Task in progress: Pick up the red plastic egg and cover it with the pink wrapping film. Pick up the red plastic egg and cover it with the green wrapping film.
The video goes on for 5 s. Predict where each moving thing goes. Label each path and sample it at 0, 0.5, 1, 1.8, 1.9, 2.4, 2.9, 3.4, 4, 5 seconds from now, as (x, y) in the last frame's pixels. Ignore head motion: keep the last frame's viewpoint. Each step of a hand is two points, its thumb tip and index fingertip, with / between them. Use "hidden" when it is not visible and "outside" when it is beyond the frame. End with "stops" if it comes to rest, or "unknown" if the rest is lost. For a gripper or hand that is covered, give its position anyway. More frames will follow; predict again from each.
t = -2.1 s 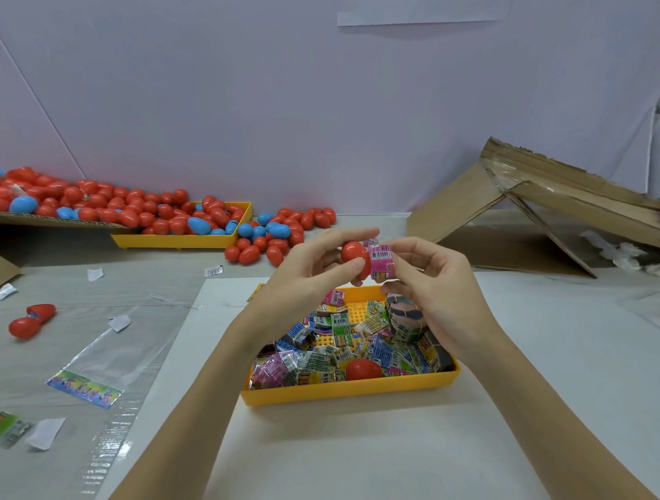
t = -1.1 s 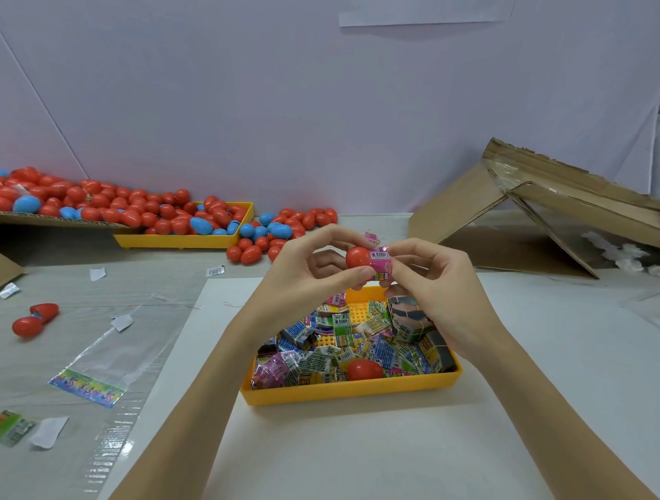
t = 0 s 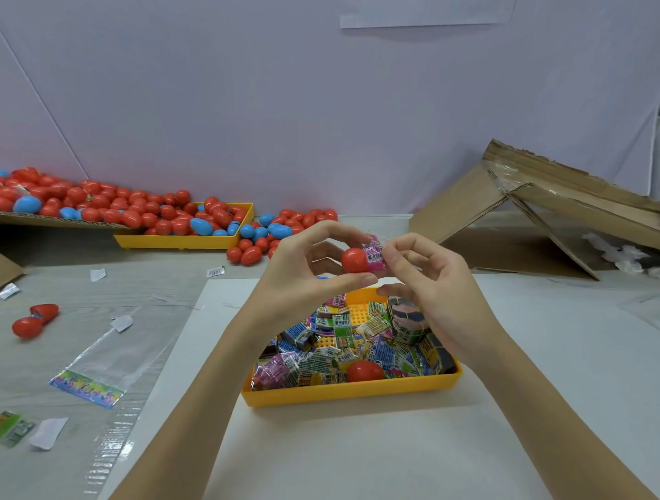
red plastic egg: (356, 261) (354, 259) (349, 246) (365, 250) (369, 252) (374, 254) (426, 212) (462, 188) (305, 237) (537, 173)
pink wrapping film: (375, 257) (376, 255) (369, 244) (384, 246) (385, 251) (380, 258) (424, 212) (461, 187) (305, 237) (537, 173)
left hand: (376, 276)/(369, 236) (375, 274)/(363, 243) (370, 257)/(358, 229) (370, 261)/(366, 229) (368, 262)/(369, 230) (366, 256)/(377, 228) (326, 246)/(331, 240) (299, 265)/(298, 267) (292, 267)/(290, 277) (292, 267)/(293, 284)
right hand: (385, 246)/(379, 253) (393, 240)/(376, 254) (379, 256)/(372, 253) (382, 253)/(364, 253) (382, 252)/(360, 257) (382, 252)/(364, 257) (413, 222)/(423, 203) (473, 182)/(478, 148) (349, 251)/(333, 229) (486, 179)/(493, 162)

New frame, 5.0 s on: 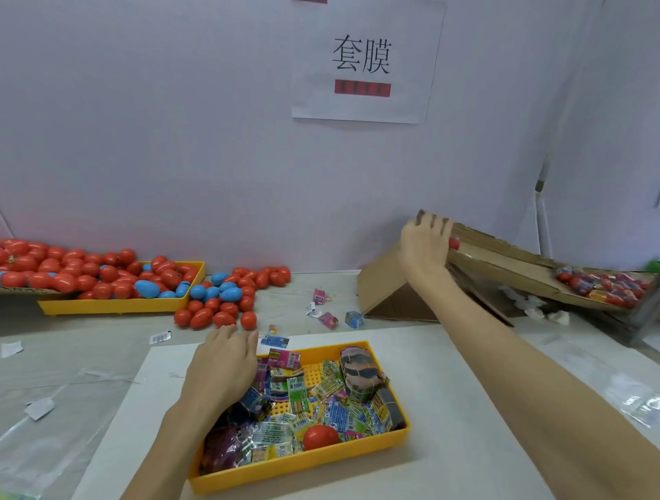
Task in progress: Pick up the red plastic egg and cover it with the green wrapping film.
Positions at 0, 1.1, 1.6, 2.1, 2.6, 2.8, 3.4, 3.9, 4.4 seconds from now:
red plastic egg: (453, 243) (553, 285) stops
pink wrapping film: (453, 243) (553, 285) stops
red plastic egg: (249, 321) (299, 327) (306, 325) (279, 311) (280, 314) (278, 311) (282, 331) (288, 346) (289, 359)
green wrapping film: hidden hidden hidden hidden hidden hidden (316, 358) (315, 355) (333, 332)
left hand: (246, 329)/(246, 347) (309, 338)/(306, 305) (308, 334)/(315, 305) (280, 306)/(287, 298) (282, 309)/(284, 302) (276, 305)/(283, 307) (288, 325)/(300, 310) (313, 351)/(310, 351) (318, 353)/(315, 360)
right hand: (418, 243)/(422, 229) (297, 321)/(285, 316) (321, 321)/(309, 321) (285, 386)/(300, 369) (288, 383)/(300, 351) (294, 377)/(302, 367) (321, 346)/(306, 335) (319, 342)/(300, 328) (335, 320)/(338, 325)

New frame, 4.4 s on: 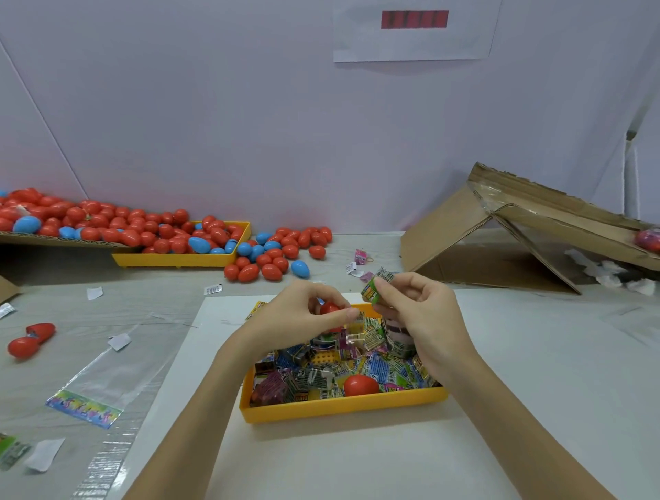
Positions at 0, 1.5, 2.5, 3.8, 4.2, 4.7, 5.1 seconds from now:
red plastic egg: (330, 312) (356, 301) (348, 297) (341, 293) (342, 289) (347, 282) (358, 276)
green wrapping film: (375, 288) (373, 296) (366, 294) (359, 285) (361, 285) (366, 280) (376, 277)
left hand: (359, 307)/(357, 314) (358, 297)/(369, 276) (354, 297)/(358, 283) (357, 301)/(350, 283) (359, 295)/(355, 273) (358, 292)/(358, 266) (370, 287)/(370, 261)
right hand: (377, 276)/(380, 281) (374, 273)/(374, 308) (369, 278)/(364, 295) (362, 289)/(358, 286) (365, 292)/(361, 288) (365, 292)/(367, 280) (373, 286)/(356, 285)

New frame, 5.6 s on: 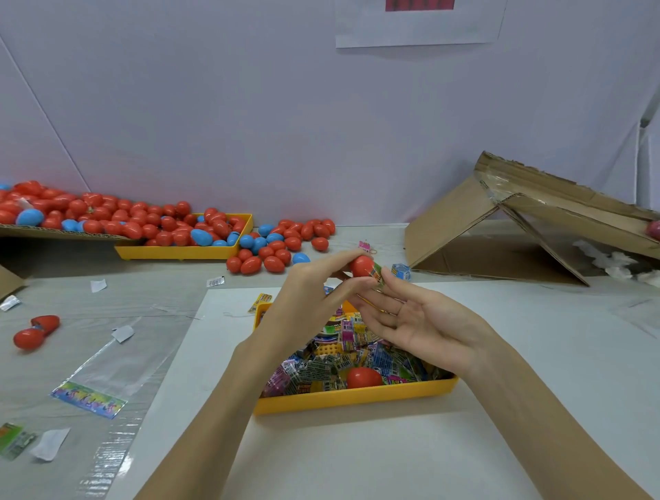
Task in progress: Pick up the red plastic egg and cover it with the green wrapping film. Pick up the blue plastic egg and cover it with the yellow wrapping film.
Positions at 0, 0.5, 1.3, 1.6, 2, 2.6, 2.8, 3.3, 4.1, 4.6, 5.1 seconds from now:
red plastic egg: (363, 267) (368, 272) (393, 247) (486, 150) (571, 198) hidden hidden hidden hidden hidden hidden
green wrapping film: (376, 272) (378, 278) (401, 247) (485, 223) (571, 198) hidden hidden hidden hidden hidden hidden
blue plastic egg: (300, 259) (300, 259) (300, 259) (300, 259) (300, 259) (311, 252) (325, 260) (360, 277) (320, 259) (341, 275) (356, 291)
yellow wrapping film: hidden hidden hidden hidden hidden hidden hidden hidden (358, 314) (381, 289) (384, 285)
left hand: (370, 280)/(370, 252) (366, 281)/(373, 243) (357, 271)/(363, 229) (354, 290)/(358, 258) (327, 277)/(328, 267) (286, 273)/(285, 279) (321, 278)/(321, 248) (369, 282)/(369, 257) (327, 250)/(330, 255) (347, 273)/(355, 263) (352, 276)/(368, 271)
right hand: (375, 272)/(358, 275) (376, 270)/(355, 274) (383, 251)/(390, 235) (496, 176)/(490, 154) (382, 231)/(374, 226) (314, 263)/(302, 246) (319, 274)/(326, 255) (359, 270)/(360, 278) (357, 308)/(362, 307) (379, 274)/(372, 276) (384, 266)/(385, 252)

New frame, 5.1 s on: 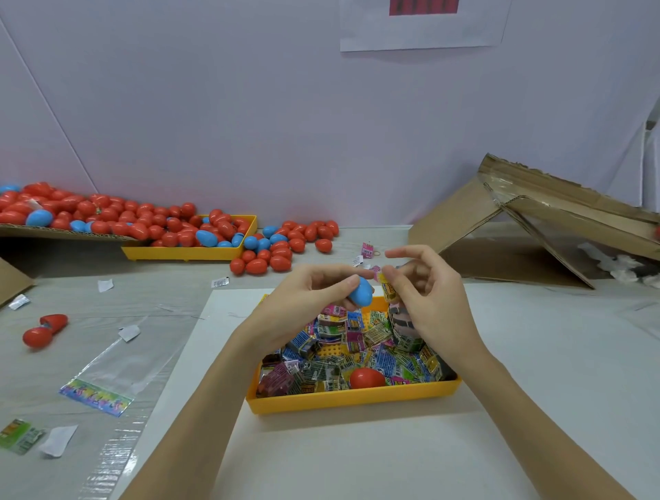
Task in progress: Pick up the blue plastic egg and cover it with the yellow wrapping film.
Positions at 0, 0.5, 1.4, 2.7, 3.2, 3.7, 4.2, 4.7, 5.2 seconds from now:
blue plastic egg: (360, 292) (361, 291) (357, 280) (351, 266) (355, 275) (357, 275) (361, 271) (371, 272) (376, 272)
yellow wrapping film: (388, 287) (381, 291) (375, 272) (367, 269) (368, 269) (368, 269) (373, 268) (378, 280) (380, 282)
left hand: (356, 277)/(372, 272) (359, 277)/(374, 273) (355, 268)/(367, 258) (360, 258)/(361, 249) (367, 281)/(358, 256) (369, 285)/(361, 252) (369, 282)/(367, 251) (363, 281)/(379, 240) (364, 277)/(383, 237)
right hand: (387, 268)/(389, 253) (380, 273)/(379, 260) (379, 268)/(371, 275) (380, 275)/(368, 270) (375, 282)/(368, 273) (375, 281)/(367, 269) (377, 277)/(359, 274) (378, 272)/(359, 278) (376, 266)/(351, 278)

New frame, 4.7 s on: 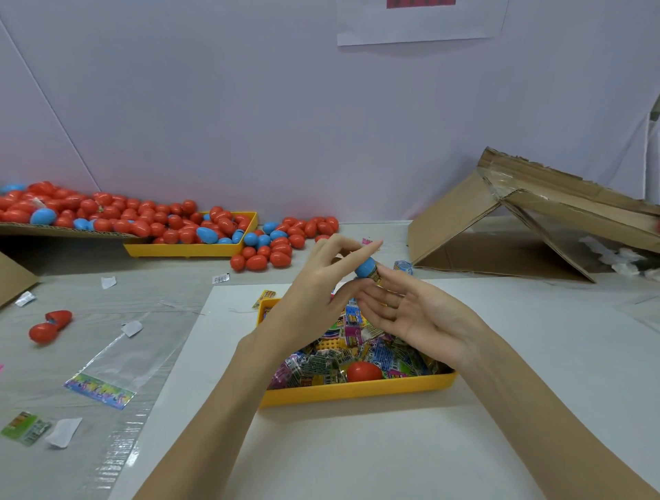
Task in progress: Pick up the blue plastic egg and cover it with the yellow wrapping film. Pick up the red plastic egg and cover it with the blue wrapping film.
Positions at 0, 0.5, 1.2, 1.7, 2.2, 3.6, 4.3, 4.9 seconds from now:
blue plastic egg: (365, 267) (370, 267) (366, 264) (459, 183) outside outside outside hidden
yellow wrapping film: (374, 275) (376, 277) (368, 268) (451, 183) (564, 188) hidden hidden hidden
red plastic egg: (322, 239) (322, 239) (322, 239) (322, 239) (322, 239) (329, 255) (324, 250) (321, 273)
left hand: (360, 276)/(375, 236) (361, 273)/(379, 232) (355, 262)/(373, 235) (337, 254)/(349, 248) (321, 263)/(330, 274) (331, 253)/(340, 238) (328, 248)/(329, 237) (318, 259)/(341, 262)
right hand: (375, 267)/(356, 273) (372, 261)/(348, 273) (374, 258)/(350, 271) (447, 194)/(456, 171) (396, 216)/(391, 208) (354, 291)/(359, 285) (337, 305)/(362, 299) (373, 275)/(369, 277)

